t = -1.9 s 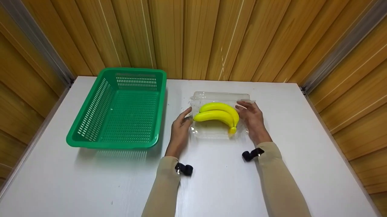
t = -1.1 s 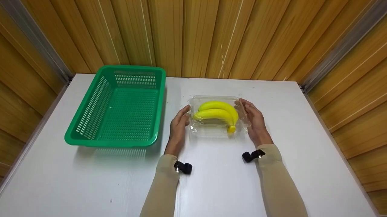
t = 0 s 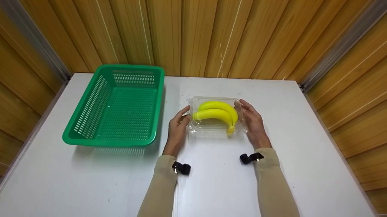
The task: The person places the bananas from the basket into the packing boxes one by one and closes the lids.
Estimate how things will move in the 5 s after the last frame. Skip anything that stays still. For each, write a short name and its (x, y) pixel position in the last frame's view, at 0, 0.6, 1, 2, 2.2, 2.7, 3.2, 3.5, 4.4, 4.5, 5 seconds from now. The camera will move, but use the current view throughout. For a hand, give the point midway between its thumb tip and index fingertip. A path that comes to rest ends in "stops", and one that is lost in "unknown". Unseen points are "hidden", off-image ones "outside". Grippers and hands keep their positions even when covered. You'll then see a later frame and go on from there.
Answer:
right hand: (244, 106) (246, 106) (249, 110) (245, 119) stops

